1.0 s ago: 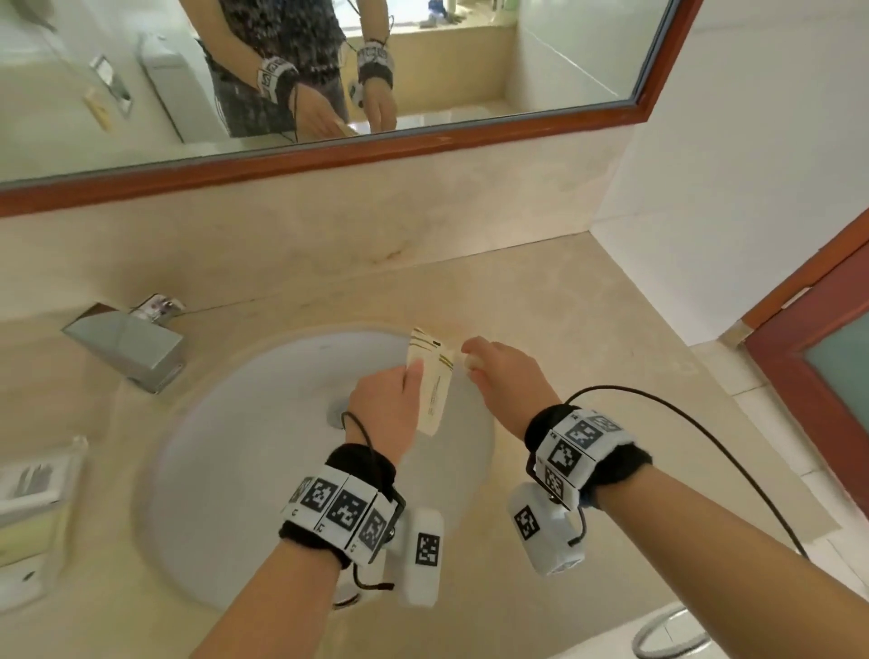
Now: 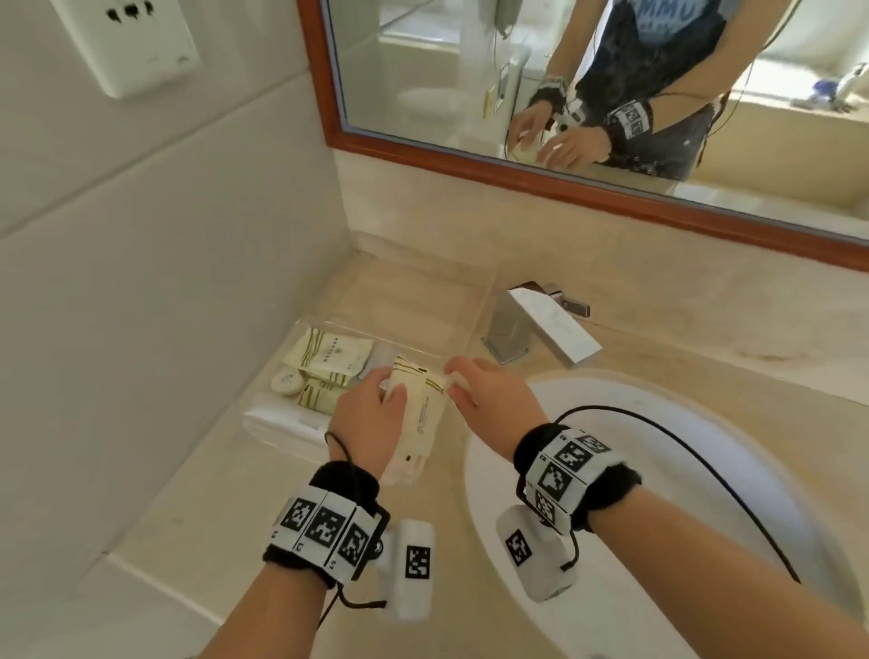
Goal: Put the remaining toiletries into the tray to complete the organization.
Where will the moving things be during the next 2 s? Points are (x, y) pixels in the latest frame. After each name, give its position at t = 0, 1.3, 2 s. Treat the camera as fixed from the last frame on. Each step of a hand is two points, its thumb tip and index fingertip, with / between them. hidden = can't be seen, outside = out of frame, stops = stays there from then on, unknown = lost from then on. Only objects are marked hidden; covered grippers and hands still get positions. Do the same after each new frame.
cream toiletry sachet with stripes: (418, 401) (331, 348) (329, 341)
small round wrapped soap: (458, 382) hidden (303, 391)
left hand: (401, 377)/(402, 366) (293, 372)/(296, 332) (274, 403)/(263, 357)
right hand: (451, 382)/(444, 367) (380, 365)/(356, 348) (314, 377)/(314, 373)

